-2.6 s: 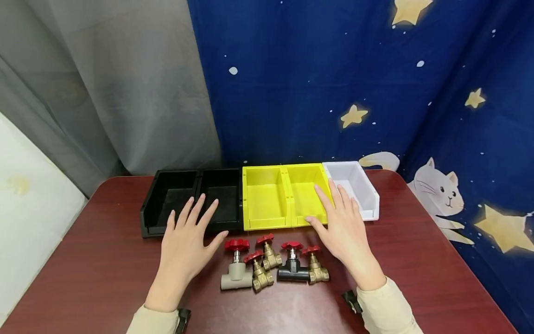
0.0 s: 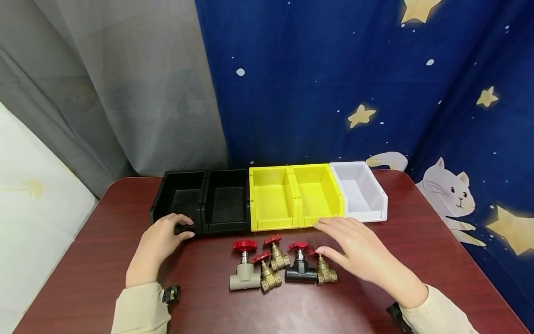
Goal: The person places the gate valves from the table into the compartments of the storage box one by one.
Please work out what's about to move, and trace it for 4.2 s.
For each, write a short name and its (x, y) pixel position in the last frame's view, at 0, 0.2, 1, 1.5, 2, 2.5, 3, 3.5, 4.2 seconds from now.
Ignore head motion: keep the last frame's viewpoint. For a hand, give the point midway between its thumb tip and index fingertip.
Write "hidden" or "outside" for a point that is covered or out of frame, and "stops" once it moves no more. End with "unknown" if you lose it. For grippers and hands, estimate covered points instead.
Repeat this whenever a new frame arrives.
brass gate valve with red handwheel: (324, 269) (324, 269) (324, 268) (324, 268) (332, 257) (349, 223) (359, 202) (360, 191) (350, 191)
right hand: (311, 238) (313, 248) (311, 267) (313, 269) (322, 256) (339, 224) (351, 203) (354, 192) (345, 194)

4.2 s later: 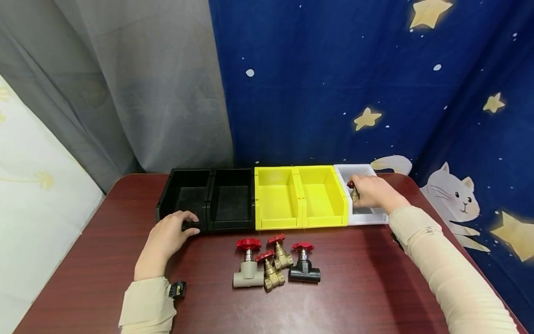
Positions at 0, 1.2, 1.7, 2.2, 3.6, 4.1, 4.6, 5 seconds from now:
right hand: (349, 196) (349, 192) (355, 191) (343, 207) (294, 252) (290, 261) stops

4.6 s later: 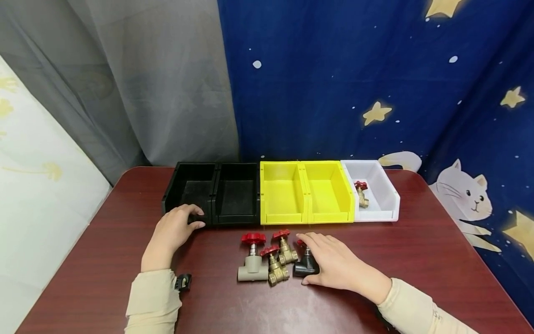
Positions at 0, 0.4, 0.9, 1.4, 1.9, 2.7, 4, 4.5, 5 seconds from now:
black gate valve with red handwheel: (307, 261) (306, 261) (313, 249) (318, 230) (330, 213) (327, 197) (318, 199) stops
right hand: (296, 259) (296, 260) (302, 246) (307, 229) (321, 216) (319, 197) (310, 198) stops

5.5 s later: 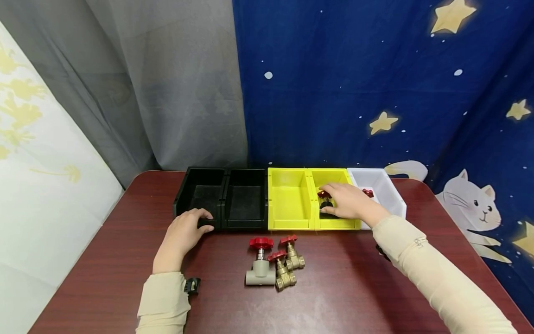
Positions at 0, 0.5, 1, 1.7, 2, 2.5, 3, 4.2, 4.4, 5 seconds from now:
right hand: (317, 199) (318, 201) (305, 216) (289, 238) (283, 245) (280, 252) (280, 253) (282, 255) (283, 254) (283, 245)

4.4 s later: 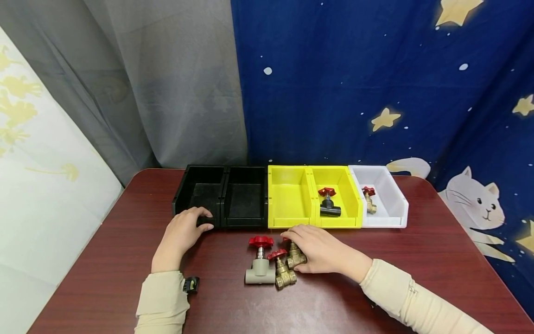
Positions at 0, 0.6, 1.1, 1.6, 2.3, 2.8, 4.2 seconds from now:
brass gate valve with red handwheel: (295, 253) (295, 244) (294, 232) (292, 217) (288, 200) stops
right hand: (283, 253) (283, 244) (281, 230) (281, 215) (278, 199) stops

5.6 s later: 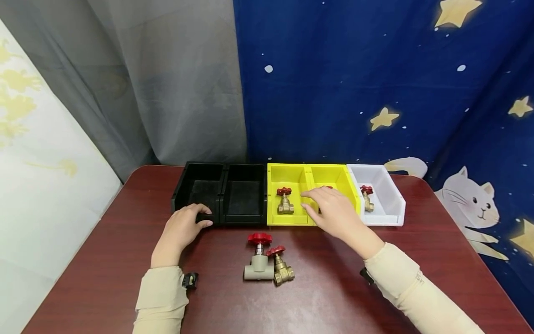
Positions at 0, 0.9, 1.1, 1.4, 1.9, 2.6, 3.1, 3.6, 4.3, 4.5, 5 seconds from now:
left hand: (205, 219) (206, 219) (206, 219) (205, 218) (205, 219) (205, 219) (204, 218) (206, 218) (262, 254) (262, 258) (260, 258)
right hand: (297, 201) (330, 189) (338, 190) (352, 192) (365, 195) (366, 213) (367, 218) stops

